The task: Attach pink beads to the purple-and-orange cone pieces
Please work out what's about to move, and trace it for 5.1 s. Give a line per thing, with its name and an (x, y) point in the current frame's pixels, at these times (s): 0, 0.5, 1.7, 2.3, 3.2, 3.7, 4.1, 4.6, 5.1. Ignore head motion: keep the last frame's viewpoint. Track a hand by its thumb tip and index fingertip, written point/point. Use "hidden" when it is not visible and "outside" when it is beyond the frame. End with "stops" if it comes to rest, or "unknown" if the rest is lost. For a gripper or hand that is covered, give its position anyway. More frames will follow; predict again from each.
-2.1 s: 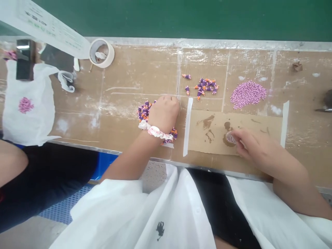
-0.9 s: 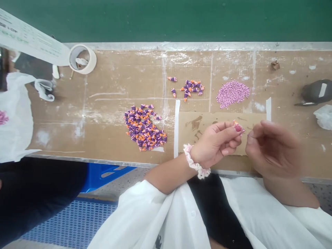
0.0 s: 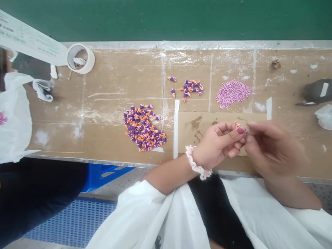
purple-and-orange cone piece: (240, 128) (214, 109) (177, 74) stops
tiny pink bead: hidden hidden (231, 131) (234, 137) (237, 139) stops
left hand: (250, 129)/(240, 137) (222, 108)/(215, 112) (233, 130)/(232, 133) (238, 135)/(232, 137) (238, 138)/(237, 140) (236, 135)/(229, 139) (235, 138)/(231, 140) (231, 136)/(230, 140) (233, 139)/(232, 141)
right hand: (246, 137)/(247, 123) (255, 114)/(253, 107) (232, 133)/(231, 134) (233, 139)/(241, 147) (238, 141)/(252, 147) (235, 140)/(245, 141) stops

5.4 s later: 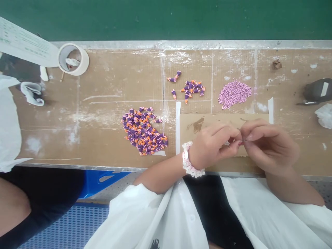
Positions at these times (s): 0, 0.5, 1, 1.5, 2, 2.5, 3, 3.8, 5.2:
purple-and-orange cone piece: hidden hidden hidden hidden hidden (180, 139) (230, 141) (235, 144) (201, 95)
tiny pink bead: (243, 140) (243, 138) (223, 138) hidden hidden hidden (239, 142) (238, 143) hidden
left hand: (240, 141)/(238, 144) (241, 141)/(237, 140) (220, 118)/(217, 121) (203, 118)/(204, 118) (168, 146)/(163, 148) (183, 142)/(180, 145) (237, 133)/(230, 144) (242, 142)/(230, 146) (207, 100)/(206, 100)
right hand: (243, 142)/(248, 144) (245, 140)/(257, 139) (229, 147)/(222, 144) (238, 144)/(232, 143) (236, 141)/(239, 145) (239, 143)/(240, 147) (241, 146)/(245, 147) (240, 147)/(239, 147) (235, 106)/(233, 109)

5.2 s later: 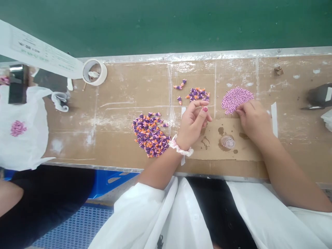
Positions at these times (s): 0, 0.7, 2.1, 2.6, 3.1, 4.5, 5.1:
tiny pink bead: hidden hidden (235, 136) hidden hidden (242, 145) (243, 146)
left hand: (210, 106)/(209, 106) (218, 115)/(217, 116) (236, 138)/(232, 140) (240, 148)/(238, 144) (243, 145)/(240, 146) (245, 149)/(237, 151) (244, 151)/(234, 150)
right hand: (238, 110)/(236, 114) (239, 111)/(237, 114) (236, 139)/(238, 140) unknown

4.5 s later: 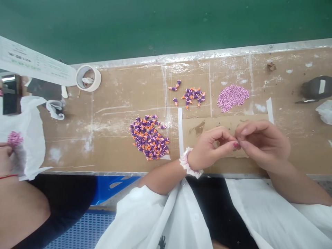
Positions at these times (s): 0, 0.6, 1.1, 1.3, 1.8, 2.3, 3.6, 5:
tiny pink bead: (239, 142) (240, 144) (241, 142) (239, 140) hidden hidden (227, 163) (246, 150)
left hand: (242, 146)/(234, 148) (241, 148)/(231, 147) (243, 143)/(233, 146) (239, 140)/(232, 144) (209, 166)/(207, 163) (206, 170)/(206, 168) (231, 163)/(224, 164) (247, 151)/(239, 151)
right hand: (239, 140)/(244, 139) (240, 144)/(241, 143) (239, 143)/(245, 150) (240, 141)/(244, 148) (251, 127)/(251, 132) (254, 127)/(253, 134) (232, 162)/(234, 173) (249, 151)/(261, 150)

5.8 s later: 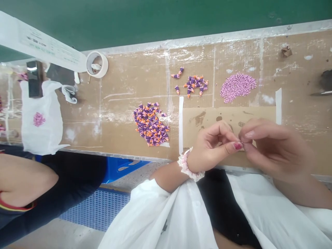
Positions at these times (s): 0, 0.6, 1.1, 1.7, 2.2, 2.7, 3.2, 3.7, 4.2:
purple-and-orange cone piece: hidden hidden hidden hidden hidden hidden (226, 124) (238, 126) (242, 131)
tiny pink bead: (243, 145) hidden hidden hidden hidden hidden hidden (243, 127) (245, 130)
left hand: (245, 147)/(235, 146) (191, 122)/(191, 123) (162, 117)/(165, 115) (166, 131)/(163, 131) (173, 124)/(167, 128) (171, 123)/(170, 127) (235, 119)/(223, 129) (243, 120)/(237, 128) (246, 129)/(239, 132)
right hand: (242, 145)/(247, 142) (233, 137)/(223, 128) (233, 137)/(225, 132) (228, 142)/(226, 143) (231, 143)/(222, 140) (229, 142)/(223, 138) (244, 130)/(254, 116) (244, 132)/(244, 124) (249, 132)/(245, 125)

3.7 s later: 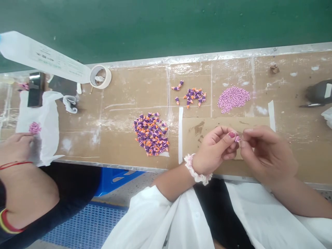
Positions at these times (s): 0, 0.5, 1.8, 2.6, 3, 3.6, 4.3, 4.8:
purple-and-orange cone piece: (236, 137) (240, 142) (241, 142) (241, 143) (225, 131) hidden hidden hidden
tiny pink bead: (240, 138) (242, 141) (243, 143) (243, 145) hidden hidden hidden hidden
tiny pink bead: hidden hidden hidden hidden hidden hidden (234, 131) (233, 138)
left hand: (240, 132)/(234, 139) (243, 140)/(236, 143) (246, 139)/(237, 143) (246, 138)/(237, 143) (229, 128)/(223, 131) (200, 110)/(200, 103) (235, 133)/(236, 135) (235, 140)/(230, 142)
right hand: (241, 142)/(240, 136) (246, 143)/(242, 137) (246, 145)/(241, 141) (248, 144)/(237, 142) (246, 129)/(244, 127) (241, 109)/(238, 112) (238, 129)/(237, 131) (234, 140)/(232, 141)

